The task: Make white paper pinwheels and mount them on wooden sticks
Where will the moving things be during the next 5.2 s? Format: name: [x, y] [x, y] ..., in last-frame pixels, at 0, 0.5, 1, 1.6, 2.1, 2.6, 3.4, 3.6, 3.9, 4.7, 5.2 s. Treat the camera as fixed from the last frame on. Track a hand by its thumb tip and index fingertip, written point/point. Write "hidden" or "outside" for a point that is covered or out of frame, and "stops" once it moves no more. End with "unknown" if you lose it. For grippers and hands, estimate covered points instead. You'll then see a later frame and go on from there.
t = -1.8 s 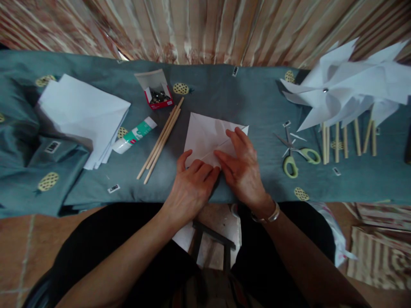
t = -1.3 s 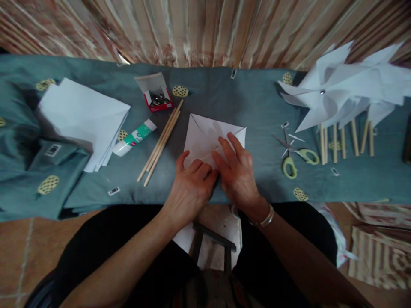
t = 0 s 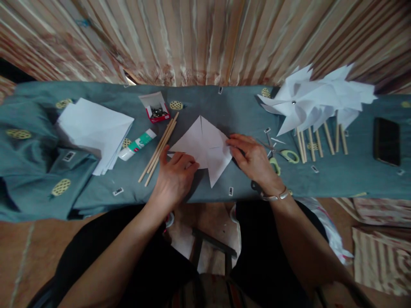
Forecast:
white paper square with diagonal cuts (pinwheel): [204, 149] [205, 152] [206, 153] [201, 156] [199, 156] [194, 158] [194, 158] [194, 158] [194, 158] [201, 155] [201, 156]
green and white glue stick: [139, 144] [139, 144] [139, 144] [139, 144] [139, 145] [192, 160] [179, 156] [180, 156] [184, 156] [244, 143] [216, 144]
translucent white glue stick cap: [125, 154] [125, 154] [125, 154] [125, 154] [140, 160] [159, 167] [125, 150] stops
left hand: [193, 167]/[199, 168] [203, 172]/[207, 166] [207, 172]/[212, 169] [182, 167]/[188, 164] [136, 153]/[136, 142] [169, 172]/[170, 156] [173, 151]/[178, 147] [174, 153]/[180, 149] [182, 157]/[185, 149] [190, 165]/[198, 158] [185, 171]/[200, 161]
right hand: [232, 147]/[223, 144] [234, 161]/[226, 160] [235, 164]/[226, 163] [223, 160]/[223, 148] [218, 157]/[215, 143] [203, 164]/[203, 153] [190, 168]/[192, 161] [195, 166]/[194, 166] [201, 166]/[197, 167] [249, 136]/[247, 140] [208, 148]/[214, 145]

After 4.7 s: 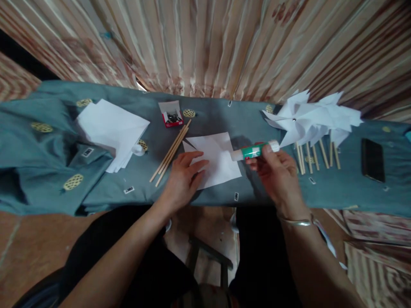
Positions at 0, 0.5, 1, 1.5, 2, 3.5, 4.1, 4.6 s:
white paper square with diagonal cuts (pinwheel): [212, 160] [209, 160] [208, 160] [207, 160] [206, 159] [204, 158] [203, 155] [203, 155]
green and white glue stick: [254, 151] [226, 150] [222, 148] [219, 149] [216, 151] [226, 145] [235, 139] [224, 146]
left hand: [202, 168]/[209, 162] [195, 174]/[209, 165] [195, 172]/[209, 167] [196, 171]/[208, 167] [197, 171]/[208, 167] [196, 172]/[208, 169] [157, 155]/[160, 135] [149, 154]/[152, 146]
right hand: [261, 145]/[256, 149] [220, 154]/[225, 151] [215, 150]/[224, 149] [212, 151]/[219, 150] [210, 156]/[214, 152] [218, 150]/[223, 146] [237, 139]/[236, 141] [227, 148]/[225, 146]

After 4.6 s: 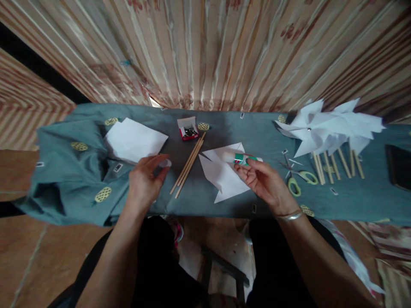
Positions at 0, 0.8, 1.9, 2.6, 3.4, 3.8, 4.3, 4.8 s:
white paper square with diagonal cuts (pinwheel): [226, 172] [226, 172] [226, 172] [226, 172] [230, 169] [236, 167] [235, 166] [232, 165]
green and white glue stick: [241, 158] [222, 173] [221, 176] [219, 181] [179, 161] stops
translucent white glue stick cap: [164, 163] [200, 171] [199, 176] [205, 183] [167, 167] stops
left hand: [171, 167]/[172, 159] [204, 178]/[199, 165] [203, 180]/[205, 170] [209, 187]/[214, 177] [207, 185]/[214, 180] [221, 176]/[222, 175] [220, 174]/[221, 168] [219, 174]/[221, 168]
right hand: [245, 161]/[243, 158] [230, 177]/[229, 169] [223, 181]/[223, 173] [219, 185]/[218, 175] [240, 186]/[233, 182] [242, 186]/[234, 183] [243, 184]/[234, 176] [239, 180]/[227, 171]

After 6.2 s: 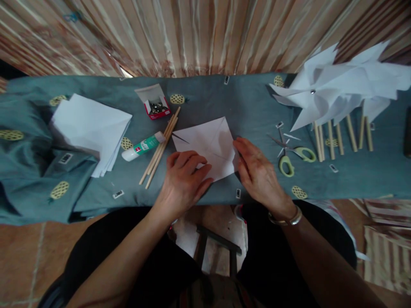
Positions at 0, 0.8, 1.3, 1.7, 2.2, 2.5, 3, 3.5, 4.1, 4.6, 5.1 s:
white paper square with diagonal cuts (pinwheel): [205, 152] [207, 159] [203, 160] [203, 160] [202, 158] [201, 158] [201, 159] [200, 159] [202, 158] [208, 157] [210, 157]
left hand: [211, 176]/[212, 168] [206, 187]/[207, 187] [202, 191]/[203, 194] [204, 193]/[206, 191] [205, 195]/[210, 185] [205, 195]/[209, 185] [207, 195]/[209, 187] [206, 195]/[209, 188] [206, 190]/[209, 182] [196, 184]/[202, 178] [191, 173]/[203, 165]
right hand: [241, 160]/[230, 143] [235, 180]/[225, 172] [222, 173]/[223, 174] [212, 168]/[212, 170] [209, 165]/[209, 168] [209, 164]/[208, 168] [209, 165]/[208, 167] [209, 167]/[201, 169] [217, 173]/[199, 164] [228, 144]/[223, 129] [238, 162]/[234, 160]

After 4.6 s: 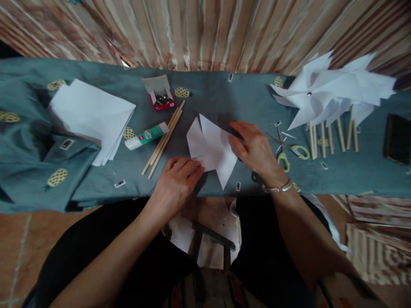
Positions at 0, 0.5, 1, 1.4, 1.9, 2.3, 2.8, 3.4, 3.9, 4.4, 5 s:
white paper square with diagonal cuts (pinwheel): [211, 150] [213, 149] [213, 148] [219, 155] [218, 155] [216, 155] [216, 155] [216, 155] [215, 154] [214, 152] [216, 155]
left hand: [199, 175]/[204, 170] [195, 164]/[207, 157] [217, 177]/[215, 180] [216, 184]/[214, 186] [218, 190]/[219, 186] [218, 190]/[218, 187] [217, 190]/[217, 187] [217, 191]/[217, 188] [217, 190]/[217, 189] [216, 189]/[215, 190] [214, 185]/[219, 176]
right hand: [230, 138]/[225, 124] [239, 156]/[235, 155] [255, 157]/[240, 152] [244, 172]/[241, 169] [225, 161]/[224, 163] [223, 159]/[222, 162] [223, 159]/[220, 162] [223, 159]/[216, 160] [221, 166]/[210, 158] [216, 162]/[209, 165] [230, 162]/[217, 159]

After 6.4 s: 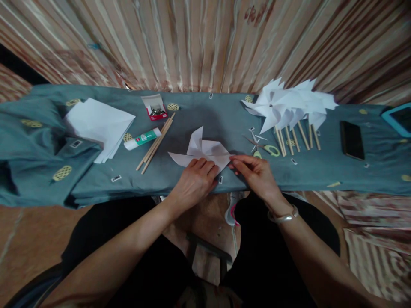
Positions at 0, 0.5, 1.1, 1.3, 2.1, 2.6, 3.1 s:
left hand: [215, 180]/[216, 171] [213, 177]/[214, 178] [206, 181]/[207, 181] [205, 181]/[206, 182] [204, 184]/[205, 184] stops
right hand: [231, 160]/[227, 159] [236, 170]/[231, 160] [219, 176]/[219, 171] [219, 170]/[218, 170] [205, 162]/[203, 164] stops

